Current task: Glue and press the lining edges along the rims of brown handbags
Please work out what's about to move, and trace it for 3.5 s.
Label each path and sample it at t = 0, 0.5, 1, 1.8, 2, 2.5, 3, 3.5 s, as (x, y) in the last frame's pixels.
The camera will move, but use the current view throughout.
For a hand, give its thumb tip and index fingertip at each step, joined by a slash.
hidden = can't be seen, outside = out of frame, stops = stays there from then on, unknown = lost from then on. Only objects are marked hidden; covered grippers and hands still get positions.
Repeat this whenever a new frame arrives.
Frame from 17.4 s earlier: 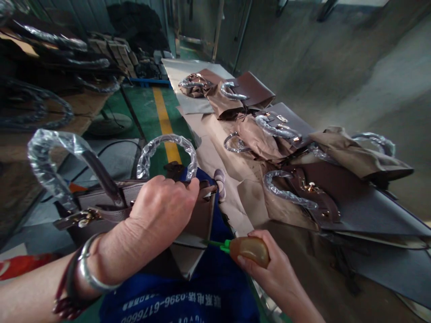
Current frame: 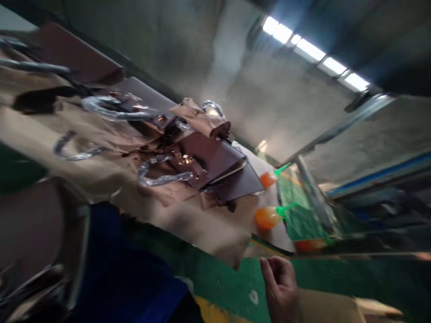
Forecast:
amber glue bottle with green nozzle: hidden hidden (173, 256) (153, 229) (145, 230) (130, 237) stops

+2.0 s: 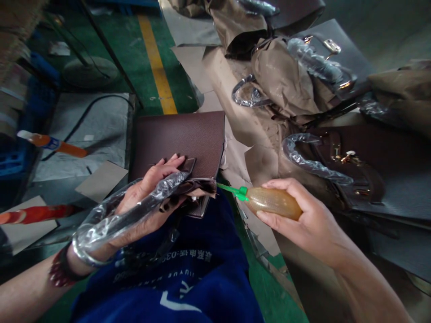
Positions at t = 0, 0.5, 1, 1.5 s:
amber glue bottle with green nozzle: (273, 203) (266, 202) stops
left hand: (185, 193)/(183, 170) (185, 196)/(185, 174) (179, 197)/(188, 174) (175, 198)/(188, 174)
right hand: (260, 210)/(263, 189) (252, 208)/(248, 191) stops

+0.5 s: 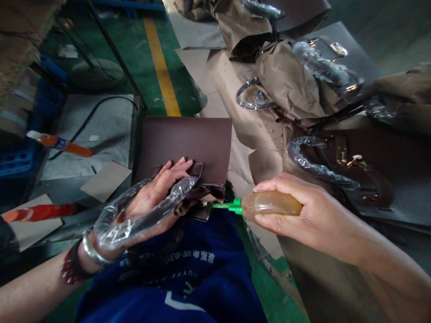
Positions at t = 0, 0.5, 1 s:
left hand: (190, 198)/(190, 177) (184, 199)/(193, 177) (180, 200)/(193, 177)

